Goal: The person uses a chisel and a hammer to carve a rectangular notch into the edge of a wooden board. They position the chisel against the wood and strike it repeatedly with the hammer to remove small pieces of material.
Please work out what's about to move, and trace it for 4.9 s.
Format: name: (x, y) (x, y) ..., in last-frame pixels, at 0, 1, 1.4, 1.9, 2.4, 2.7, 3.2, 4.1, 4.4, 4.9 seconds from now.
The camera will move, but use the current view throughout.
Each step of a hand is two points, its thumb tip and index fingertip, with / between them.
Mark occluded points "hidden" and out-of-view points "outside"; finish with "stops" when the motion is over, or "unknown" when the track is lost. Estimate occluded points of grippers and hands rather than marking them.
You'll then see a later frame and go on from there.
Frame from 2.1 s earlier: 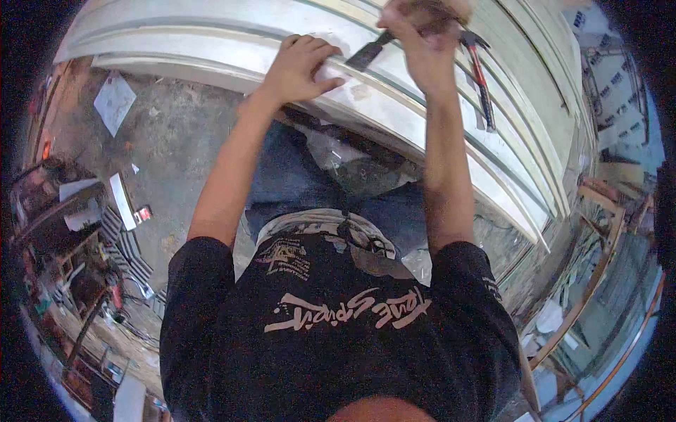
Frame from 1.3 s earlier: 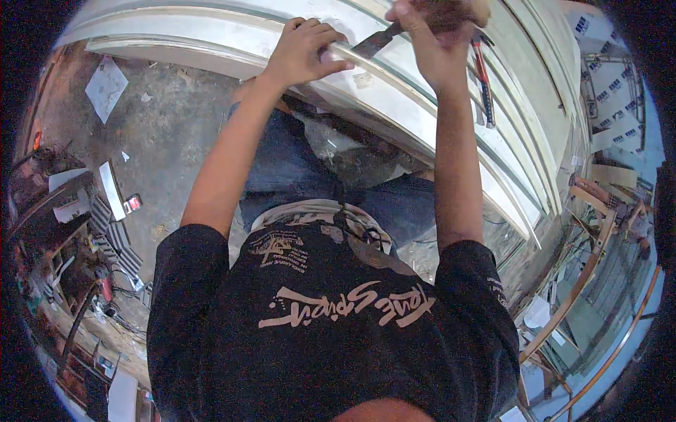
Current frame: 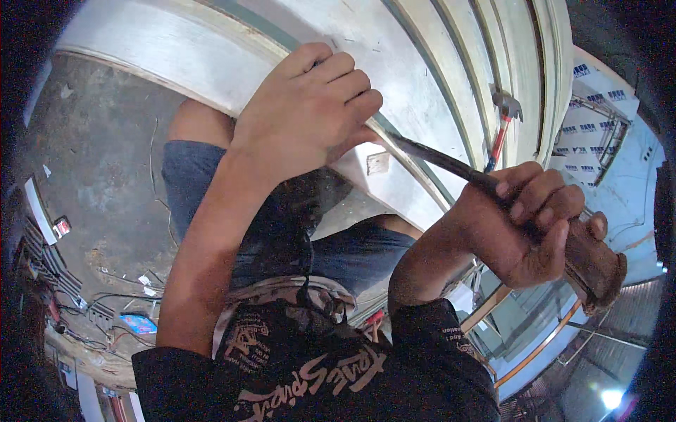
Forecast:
wooden-handled chisel: (512, 200) (505, 180) (508, 184) (522, 184) (507, 127) (445, 101) (442, 87) (464, 98) stops
red-handled claw hammer: (500, 137) (500, 137) (500, 137) (500, 137) (500, 137) (500, 137) (494, 129) (607, 333) (613, 349) (588, 365)
left hand: (366, 134)/(370, 98) (367, 138)/(370, 105) (368, 136)/(367, 107) (368, 129)/(374, 87) (411, 116)/(408, 101) (397, 110)/(397, 99) (385, 98)/(398, 91) (405, 107)/(409, 97) (404, 105)/(402, 98) (402, 103)/(408, 96)
right hand: (570, 237)/(601, 220) (585, 224)/(592, 215) (576, 230)/(591, 227) (543, 173)/(589, 169) (511, 125)/(547, 136) (463, 156)/(516, 138) (494, 130)/(502, 126) (588, 313)/(613, 298) (599, 343)/(606, 318) (574, 346)/(588, 323)

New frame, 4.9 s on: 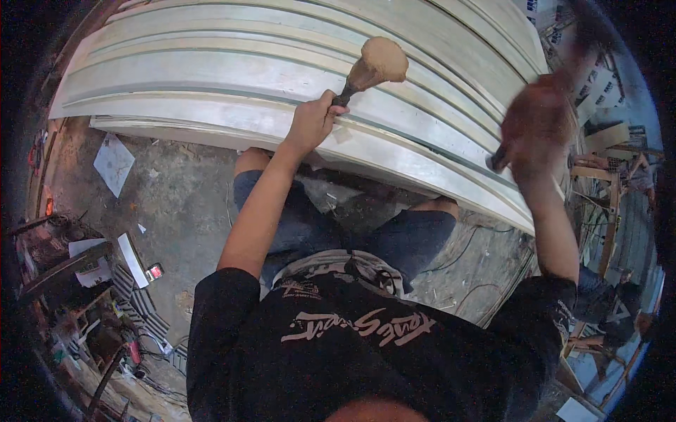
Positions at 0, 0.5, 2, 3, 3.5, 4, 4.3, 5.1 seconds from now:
wooden-handled chisel: (362, 76) (358, 80) (356, 76) (342, 71) (341, 68) (323, 66) (317, 62) (358, 79)
red-handled claw hammer: (560, 84) (456, 85) (434, 85) stops
left hand: (335, 104)/(334, 99) (333, 102)/(333, 97) (296, 96)/(296, 84) (321, 119)/(312, 95) (320, 116)/(311, 93) (305, 73)/(304, 32) (338, 74)/(336, 48) (310, 103)/(292, 98)
right hand: (520, 96)/(516, 74) (456, 107)/(461, 102) (322, 74)/(368, 40) (301, 86)/(312, 61) (302, 64)/(323, 48) (304, 65)/(317, 64) (290, 74)/(303, 74) (321, 49)/(340, 49)

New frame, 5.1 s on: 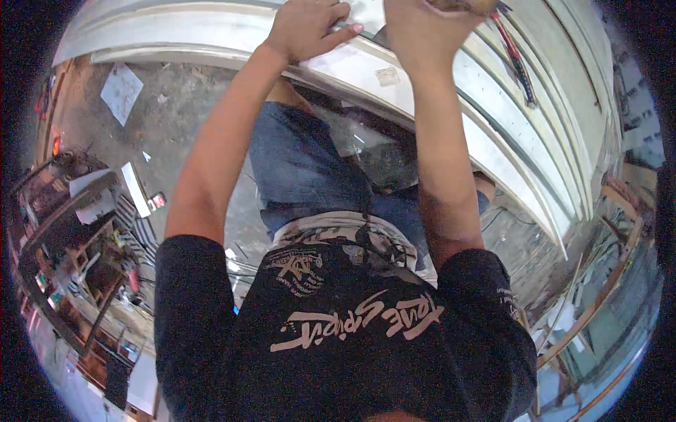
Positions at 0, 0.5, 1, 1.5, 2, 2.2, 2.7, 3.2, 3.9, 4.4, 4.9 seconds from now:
wooden-handled chisel: (438, 11) outside outside outside (407, 12) (399, 3) outside (475, 37) outside (483, 76) (566, 39)
left hand: (359, 28)/(335, 19) (359, 34)/(337, 19) (362, 46)/(339, 17) (367, 51)/(342, 13) (378, 42)/(352, 2) (378, 37)/(347, 11) (356, 32)/(349, 11) (368, 42)/(344, 14) (356, 35)/(352, 10) (382, 40)/(362, 15) (380, 37)/(365, 12)
right hand: outside outside outside outside/(396, 8) outside outside/(392, 4) outside (468, 1)/(466, 16) outside (516, 73)/(511, 78) outside/(526, 16)

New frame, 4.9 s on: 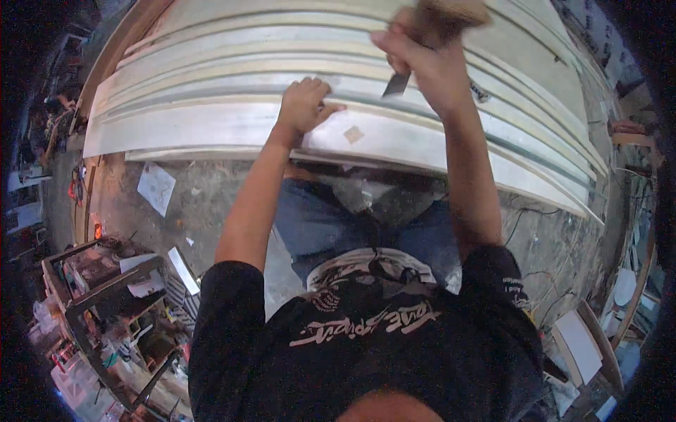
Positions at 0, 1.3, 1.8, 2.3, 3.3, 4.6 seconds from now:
wooden-handled chisel: (425, 40) (365, 71) (366, 69) (366, 59) (347, 66) (348, 65)
red-handled claw hammer: (475, 91) (475, 91) (475, 91) (475, 91) (452, 58) (463, 66)
left hand: (345, 105)/(328, 90) (306, 111)/(305, 99) (309, 110)/(306, 106) (397, 67)/(365, 20) (380, 63)/(361, 46) (376, 64)/(361, 48)
right hand: (375, 40)/(393, 48) (358, 61)/(349, 56) (379, 58)/(359, 57) (333, 75)/(343, 53) (441, 40)/(437, 53) (432, 35)/(438, 49)

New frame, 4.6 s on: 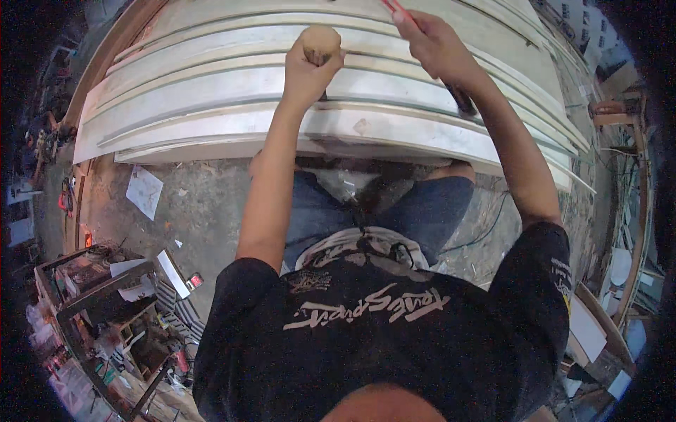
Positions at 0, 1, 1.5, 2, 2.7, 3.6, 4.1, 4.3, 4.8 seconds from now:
wooden-handled chisel: (320, 55) (331, 63) (322, 64) (323, 64) (323, 87) (314, 74) (393, 95) (393, 94) (255, 88)
red-handled claw hammer: (423, 44) (403, 60) stops
left hand: (345, 51)/(332, 39) (320, 113)/(309, 87) (319, 112)/(307, 92) (313, 111)/(304, 98) (289, 101)/(278, 86) (297, 111)/(273, 99) (300, 111)/(274, 101) (300, 111)/(275, 100) (294, 107)/(271, 99)
right hand: (390, 18)/(399, 32) (300, 68)/(314, 64) (291, 83)/(300, 65) (295, 56)/(308, 55) (290, 94)/(300, 84) (280, 84)/(294, 68) (405, 78)/(400, 87) (402, 79)/(399, 88) (254, 94)/(257, 85)

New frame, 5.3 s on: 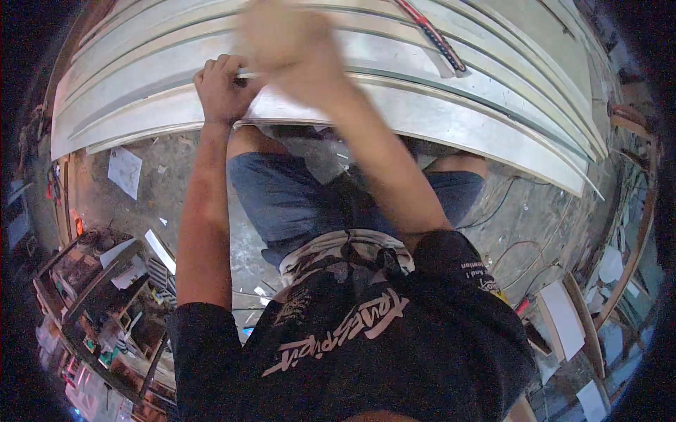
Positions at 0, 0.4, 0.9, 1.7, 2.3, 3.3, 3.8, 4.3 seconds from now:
wooden-handled chisel: (280, 47) (265, 31) (272, 75) (501, 80) (419, 29) (408, 26) (388, 19) (399, 24)
red-handled claw hammer: (428, 28) (428, 28) (428, 28) (428, 28) (428, 28) (423, 43) hidden hidden
left hand: (271, 74)/(247, 60) (257, 59)/(236, 57) (266, 82)/(247, 66) (272, 74)/(250, 60) (275, 76)/(250, 59) (416, 40)/(407, 14) (395, 36)/(391, 20) (403, 34)/(413, 30)
right hand: (265, 57)/(268, 48) (247, 50)/(249, 42) (233, 88)/(241, 73) (498, 60)/(503, 61) (363, 29)/(392, 16) (412, 32)/(417, 27) unknown

